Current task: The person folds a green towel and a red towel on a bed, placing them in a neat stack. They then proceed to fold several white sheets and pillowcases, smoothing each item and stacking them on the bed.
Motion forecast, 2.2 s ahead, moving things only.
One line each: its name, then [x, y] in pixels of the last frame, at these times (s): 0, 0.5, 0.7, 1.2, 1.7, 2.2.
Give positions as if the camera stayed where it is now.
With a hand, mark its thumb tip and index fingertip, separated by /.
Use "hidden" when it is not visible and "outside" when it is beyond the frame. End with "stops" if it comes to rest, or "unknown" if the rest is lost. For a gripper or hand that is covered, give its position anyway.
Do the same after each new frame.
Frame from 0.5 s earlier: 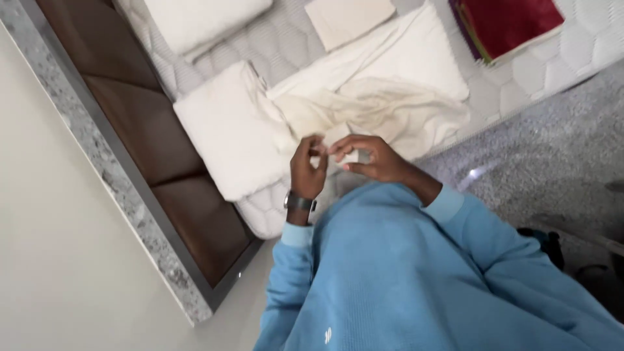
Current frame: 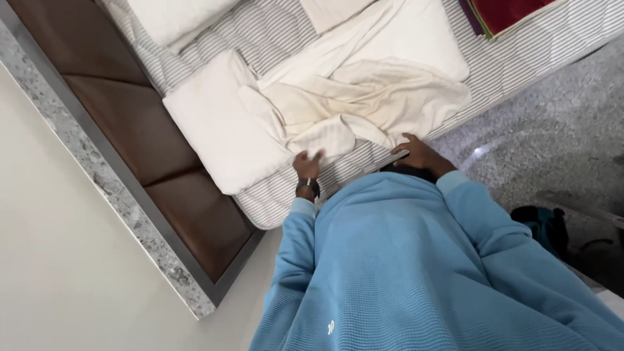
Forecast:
cream white cloth: [365, 105] [365, 105] [362, 101] [357, 108] [360, 138] [357, 154]
left hand: [327, 157]/[311, 152] [328, 151]/[320, 147] [350, 173]/[349, 160] [320, 138]/[319, 136] [236, 218]/[234, 227] [211, 236]/[199, 222]
right hand: [394, 166]/[393, 151] [394, 163]/[394, 138] [393, 147]/[395, 128] [418, 117]/[394, 102] [464, 162]/[448, 130] [485, 60]/[480, 50]

